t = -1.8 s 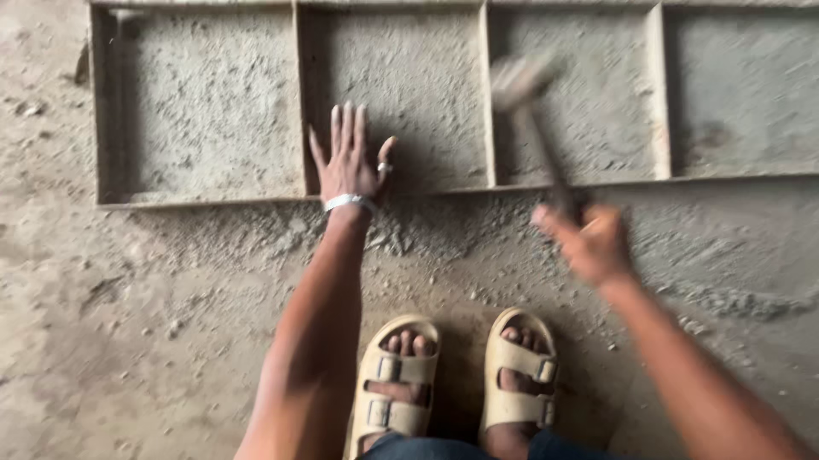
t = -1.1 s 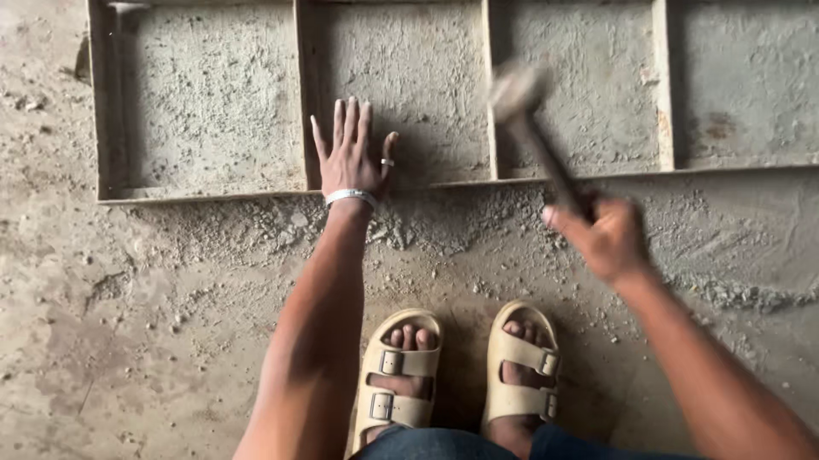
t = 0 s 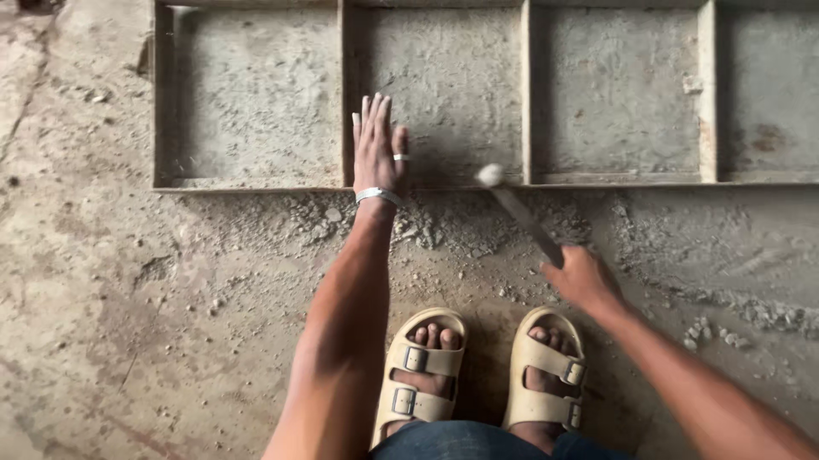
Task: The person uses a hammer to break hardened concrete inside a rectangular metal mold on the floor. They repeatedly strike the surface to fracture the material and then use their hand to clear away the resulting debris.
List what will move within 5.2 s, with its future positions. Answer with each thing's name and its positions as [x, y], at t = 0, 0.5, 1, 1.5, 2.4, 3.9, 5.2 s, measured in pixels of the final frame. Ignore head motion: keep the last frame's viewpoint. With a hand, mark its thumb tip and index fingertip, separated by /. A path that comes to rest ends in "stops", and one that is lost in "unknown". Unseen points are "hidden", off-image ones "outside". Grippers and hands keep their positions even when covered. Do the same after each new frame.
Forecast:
metal hammer: [522, 215] [632, 103] [550, 107] [506, 209] [640, 109] [523, 121] hidden
left hand: [403, 125]/[386, 95] [401, 126]/[384, 96] [403, 121]/[385, 94] [394, 114]/[380, 91] [305, 139]/[275, 121] [311, 136]/[283, 120] [276, 151]/[253, 103]
right hand: [537, 259]/[552, 264] [558, 200]/[564, 227] [547, 213]/[569, 236] [516, 266]/[539, 280] [588, 138]/[585, 167] [463, 190]/[476, 217] [357, 34]/[402, 62]

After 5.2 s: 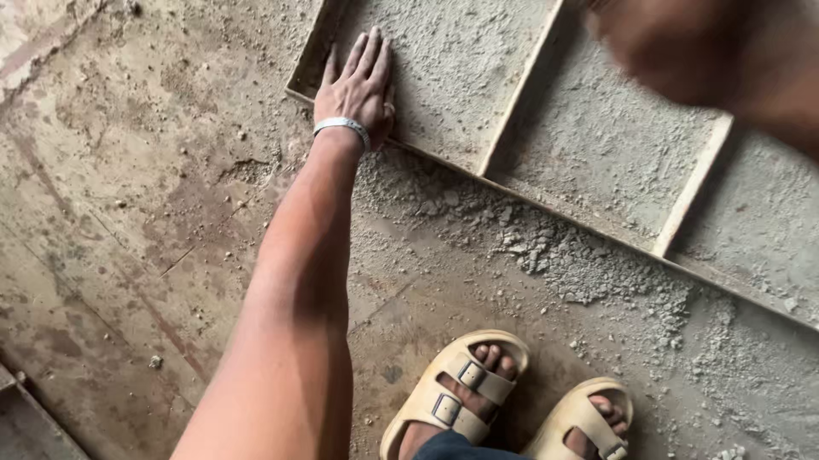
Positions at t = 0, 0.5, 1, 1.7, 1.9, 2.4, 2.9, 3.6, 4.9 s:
metal hammer: hidden hidden [448, 45] [509, 123] [524, 142] [564, 10] [585, 142] [592, 161] outside
left hand: [387, 86]/[389, 30] [378, 87]/[377, 29] [381, 93]/[382, 66] [380, 102]/[375, 47] [374, 87]/[374, 42] [387, 87]/[386, 28] [404, 94]/[393, 45] [442, 110]/[401, 76] [478, 201]/[472, 179]
right hand: outside/[583, 39] [567, 55]/[589, 38] [541, 77]/[579, 69] [581, 117]/[623, 99] [572, 173]/[615, 156] [568, 144]/[596, 108] [656, 178]/[668, 162] [633, 197]/[663, 189] [686, 60]/[723, 60]

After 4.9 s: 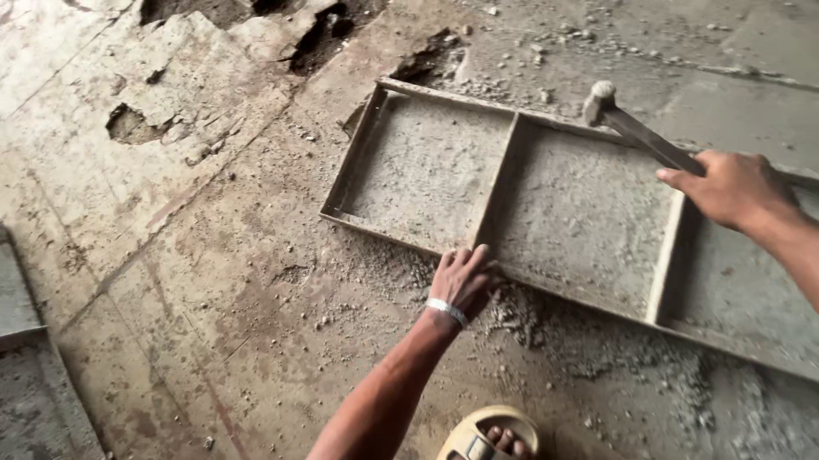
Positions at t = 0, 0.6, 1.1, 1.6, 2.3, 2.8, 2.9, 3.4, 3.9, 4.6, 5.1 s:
metal hammer: [642, 133] [749, 136] [706, 164] [681, 177] [558, 202] [601, 203] [598, 207] outside [782, 271] outside outside
left hand: [499, 284]/[493, 265] [486, 351]/[483, 333] [471, 279]/[429, 235] [474, 296]/[425, 236] [478, 310]/[427, 243] [478, 309]/[429, 241] [478, 307]/[428, 239] [574, 389]/[580, 307] [579, 413]/[636, 362] [576, 414]/[630, 359] [573, 411]/[626, 359]
right hand: [660, 176]/[692, 176] [733, 199]/[755, 215] [715, 199]/[736, 218] [699, 206]/[727, 217] [582, 233]/[602, 249] [622, 231]/[634, 253] [621, 247]/[641, 263] outside [799, 312]/[816, 335] outside outside

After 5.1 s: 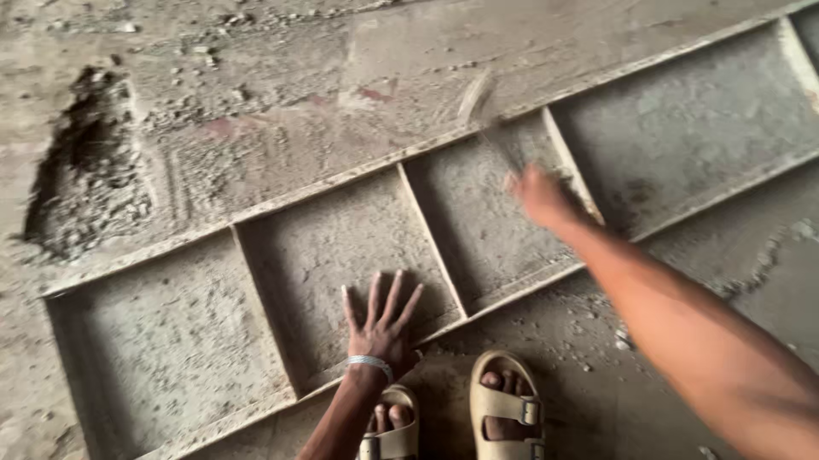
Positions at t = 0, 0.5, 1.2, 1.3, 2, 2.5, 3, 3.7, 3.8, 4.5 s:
metal hammer: [496, 134] [517, 66] [500, 142] [532, 130] [545, 173] [405, 229] [550, 85] [557, 56] [587, 40] [494, 123]
long rectangular metal mold with compartments: [502, 217] [502, 217] [502, 217] [502, 217] [490, 236] [369, 261] [397, 245] stops
left hand: [422, 356]/[418, 284] [392, 349]/[407, 292] [363, 351]/[396, 298] [367, 351]/[394, 303] [379, 375]/[382, 361] [334, 375]/[330, 347] [363, 352]/[368, 299] [461, 298]/[440, 238] [461, 294]/[439, 237] [422, 183]/[388, 131]
right hand: [499, 170]/[517, 174] [514, 125]/[525, 138] [504, 185]/[522, 190] [533, 177]/[551, 173] [541, 225]/[566, 212] [413, 285]/[429, 289] [547, 177]/[516, 193] [552, 118]/[552, 133] [586, 88]/[569, 111] [503, 164]/[510, 179]

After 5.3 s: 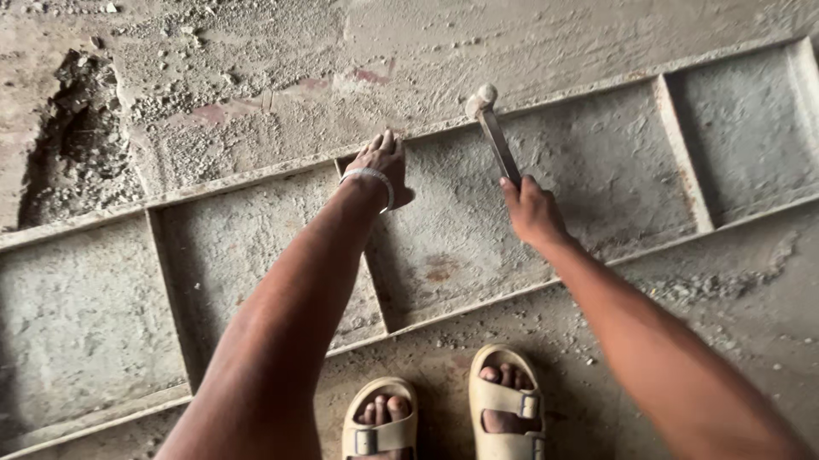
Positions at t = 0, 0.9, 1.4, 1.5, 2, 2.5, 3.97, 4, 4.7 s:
metal hammer: [496, 138] [484, 94] [479, 142] [479, 130] [474, 148] [528, 62] [542, 69] [560, 44] [557, 58]
left hand: [417, 194]/[399, 134] [406, 203]/[383, 143] [401, 203]/[382, 144] [399, 203]/[383, 143] [393, 202]/[381, 143] [395, 202]/[380, 146] [384, 200]/[371, 146] [383, 199]/[371, 145] [391, 208]/[374, 146]
right hand: [509, 167]/[515, 185] [501, 146]/[512, 178] [489, 178]/[504, 206] [496, 170]/[507, 200] [485, 181]/[497, 196] [531, 130]/[536, 165] [535, 148]/[544, 162] [544, 133]/[550, 147] [537, 140]/[544, 161]

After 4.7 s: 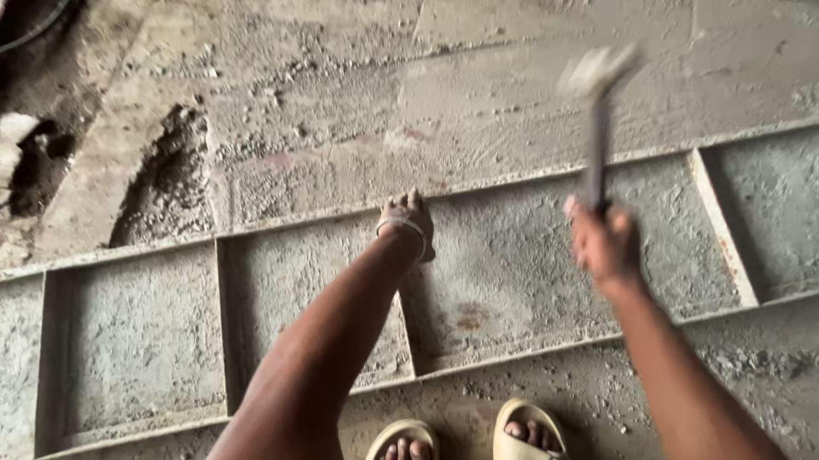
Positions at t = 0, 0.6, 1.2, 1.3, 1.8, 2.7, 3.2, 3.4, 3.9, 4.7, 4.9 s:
metal hammer: [598, 134] [521, 197] [535, 197] [551, 177] [531, 195] [578, 123] [552, 185] [645, 104] [554, 183] [609, 110] [684, 103]
left hand: [429, 253]/[419, 194] [430, 255]/[422, 192] [480, 306]/[478, 242] [477, 303]/[479, 240] [460, 294]/[474, 237] [474, 264]/[480, 236] [474, 265]/[479, 237] [468, 276]/[475, 240] [471, 272]/[476, 236] [466, 281]/[476, 239] [469, 281]/[479, 237]
right hand: [575, 204]/[580, 225] [526, 241]/[536, 255] [539, 241]/[553, 256] [551, 227]/[568, 243] [532, 242]/[545, 250] [574, 193]/[590, 206] [568, 239]/[586, 245] [605, 170]/[620, 182] [573, 238]/[584, 239] [585, 186]/[605, 195] [613, 162]/[620, 182]

